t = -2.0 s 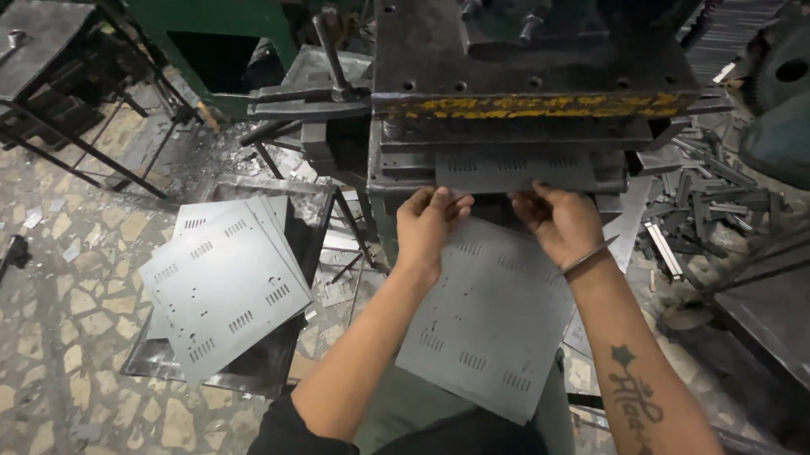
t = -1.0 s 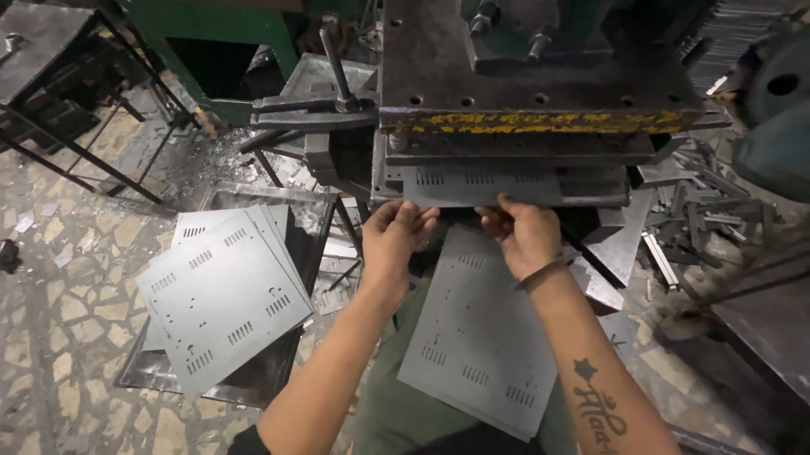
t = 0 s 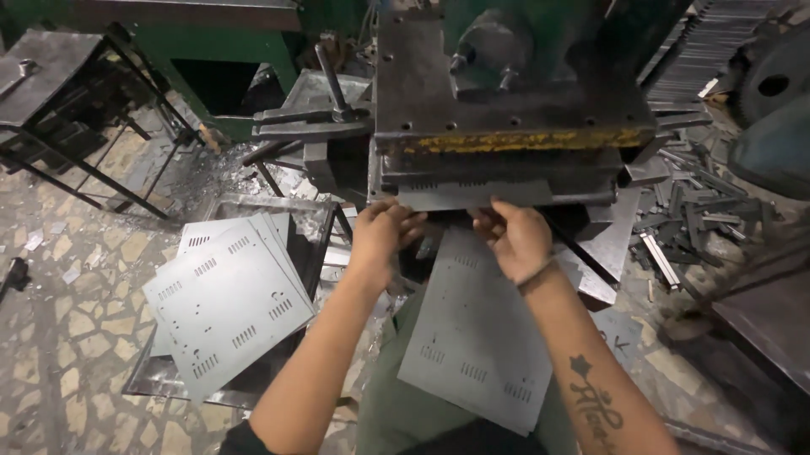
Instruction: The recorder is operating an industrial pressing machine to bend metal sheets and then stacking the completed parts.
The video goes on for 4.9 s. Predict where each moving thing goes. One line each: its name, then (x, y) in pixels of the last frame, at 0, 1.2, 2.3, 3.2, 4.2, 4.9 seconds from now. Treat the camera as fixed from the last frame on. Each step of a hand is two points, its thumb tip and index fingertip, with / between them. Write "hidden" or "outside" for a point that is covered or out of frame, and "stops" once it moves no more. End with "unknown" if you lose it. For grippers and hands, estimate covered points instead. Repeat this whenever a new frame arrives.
perforated metal sheet: (473, 192) (495, 315) (488, 314) (483, 330) stops
perforated metal sheet: (228, 306) (213, 319) (162, 307) (511, 188) (472, 186) (477, 190)
left hand: (400, 206)/(399, 201) (157, 364)/(121, 401) (80, 385)/(94, 369) (448, 209)/(453, 209) (398, 206)/(407, 206) (401, 203)/(409, 206)
right hand: (494, 197)/(492, 202) (498, 397)/(480, 402) (505, 383)/(486, 386) (542, 205)/(534, 207) (495, 196)/(497, 201) (494, 197)/(496, 202)

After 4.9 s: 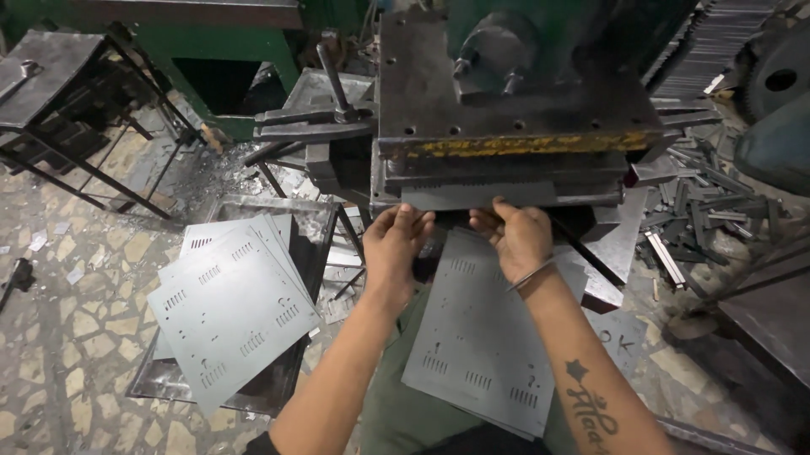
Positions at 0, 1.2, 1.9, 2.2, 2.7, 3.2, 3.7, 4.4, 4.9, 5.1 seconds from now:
perforated metal sheet: (478, 192) (489, 327) (482, 325) (487, 339) (487, 339) (487, 339) (487, 339) (487, 339) hidden hidden
perforated metal sheet: (234, 317) (234, 317) (179, 331) (336, 290) (511, 204) (496, 190) (476, 192) (480, 201) (500, 336) (495, 335)
left hand: (403, 206)/(411, 208) (353, 300)/(347, 279) (105, 407)/(108, 376) (246, 347)/(253, 313) (440, 232)/(446, 226) (428, 215)/(437, 214) (405, 216)/(415, 216) (409, 207)/(414, 208) (414, 394)/(422, 388) (408, 371)/(385, 385)
right hand: (496, 199)/(499, 204) (513, 418)/(493, 422) (494, 399)/(476, 402) (459, 409)/(443, 398) (537, 219)/(533, 223) (512, 194)/(515, 202) (492, 201)/(494, 205) (492, 198)/(493, 203) (502, 432)/(505, 404) (497, 431)/(476, 438)

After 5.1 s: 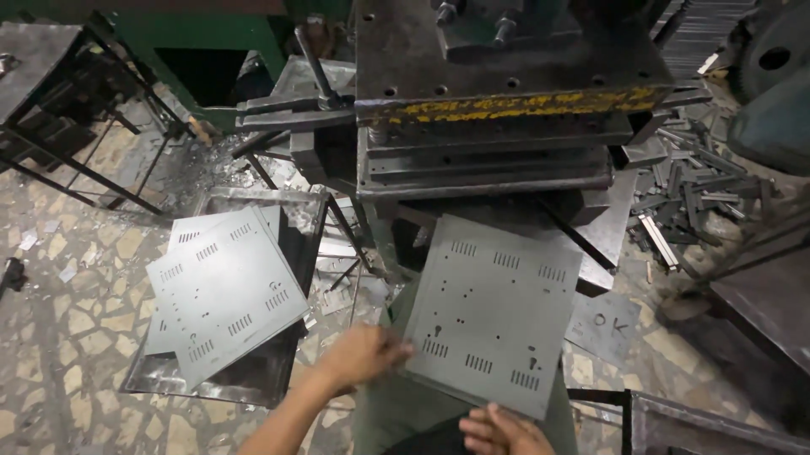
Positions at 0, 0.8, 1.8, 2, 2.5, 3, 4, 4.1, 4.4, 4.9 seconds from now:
perforated metal sheet: (227, 294) (193, 298) (503, 205) (512, 173) (485, 170) (476, 170) (478, 171) (478, 171) (480, 168) (483, 177)
left hand: (409, 350)/(386, 364) (124, 383)/(126, 371) (437, 230)/(429, 223) (447, 192)/(448, 194) (414, 193)/(417, 194) (409, 191)/(410, 193) stops
right hand: (498, 409)/(477, 417) (487, 381)/(468, 388) (537, 228)/(522, 244) (538, 178)/(534, 185) (505, 179)/(504, 185) (499, 180)/(498, 188) stops

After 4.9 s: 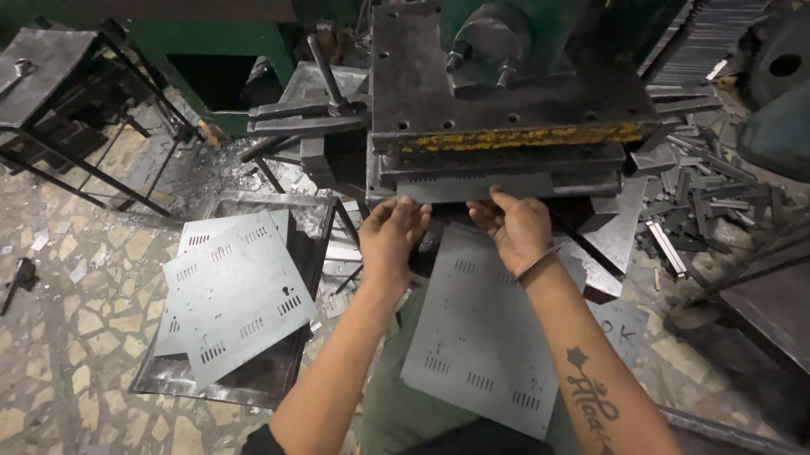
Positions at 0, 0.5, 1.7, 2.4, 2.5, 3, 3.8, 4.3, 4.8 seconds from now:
perforated metal sheet: (473, 187) (495, 284) (480, 321) (488, 335) stops
perforated metal sheet: (239, 300) (239, 300) (213, 287) (360, 238) (376, 250) (503, 201) (475, 184) (477, 183) (479, 190)
left hand: (403, 198)/(407, 200) (409, 353)/(416, 348) (145, 378)/(159, 365) (315, 335)/(323, 322) (322, 348)/(324, 343) (434, 227)/(444, 231) (404, 204)/(412, 206) (408, 203)/(415, 204) (414, 197)/(412, 195)
right hand: (495, 188)/(493, 192) (500, 381)/(495, 370) (490, 394)/(474, 399) (484, 356)/(463, 338) (486, 357)/(466, 336) (545, 219)/(534, 230) (509, 191)/(513, 195) stops

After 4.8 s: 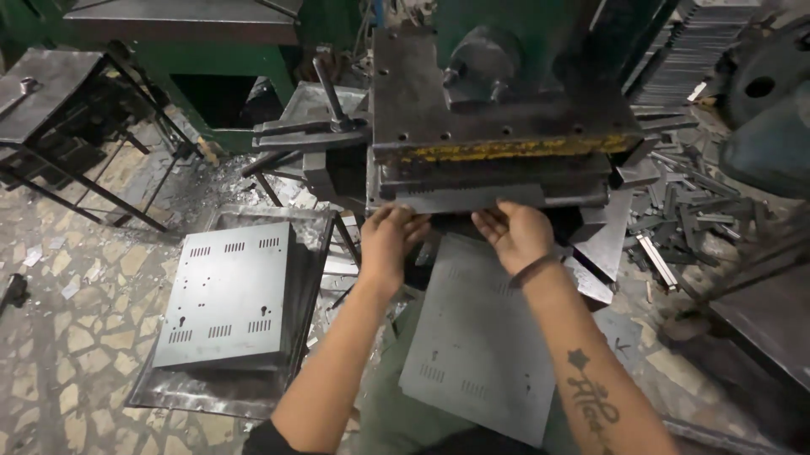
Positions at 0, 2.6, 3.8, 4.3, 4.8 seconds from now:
perforated metal sheet: (470, 198) (481, 324) stops
bunch of perforated metal sheets: hidden (188, 292) (228, 313) stops
perforated metal sheet: hidden hidden (198, 308) (205, 319) (184, 291)
left hand: (406, 205)/(404, 203) (172, 385)/(205, 382) (221, 380)/(240, 378) (175, 414)/(207, 410) (133, 388)/(121, 377)

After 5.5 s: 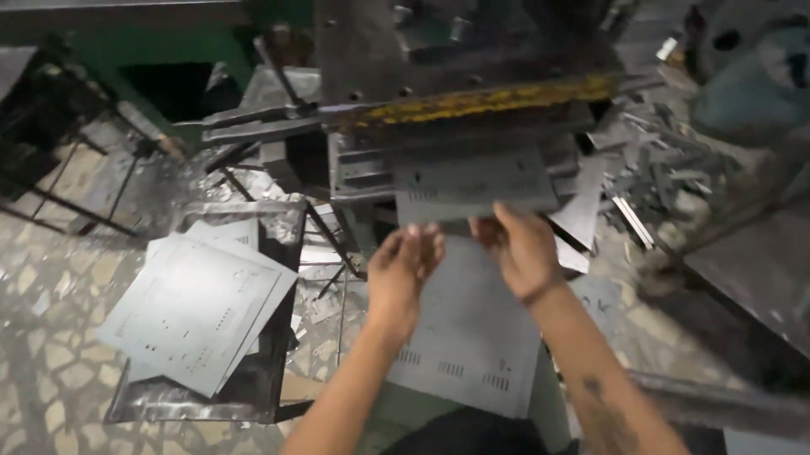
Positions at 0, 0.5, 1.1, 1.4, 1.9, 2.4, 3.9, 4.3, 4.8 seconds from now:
perforated metal sheet: (472, 183) (511, 162) (461, 167) (442, 170) (442, 174) (453, 173) (478, 306) (448, 356) (448, 356)
perforated metal sheet: (190, 313) (190, 313) (190, 313) (190, 313) (190, 313) (190, 313) (180, 312) (450, 232) (481, 159)
left hand: (412, 228)/(422, 226) (448, 186)/(457, 192) (396, 192)/(401, 192) (378, 194)/(380, 199) (380, 193)/(380, 201) (388, 187)/(388, 190) (130, 390)/(143, 376) (388, 260)/(393, 246) (420, 187)/(426, 190)
right hand: (498, 201)/(492, 215) (531, 168)/(536, 173) (483, 174)/(490, 180) (468, 177)/(470, 182) (467, 180)/(471, 186) (475, 179)/(475, 190) (474, 381)/(455, 382) (492, 290)/(469, 307) (501, 162)/(505, 165)

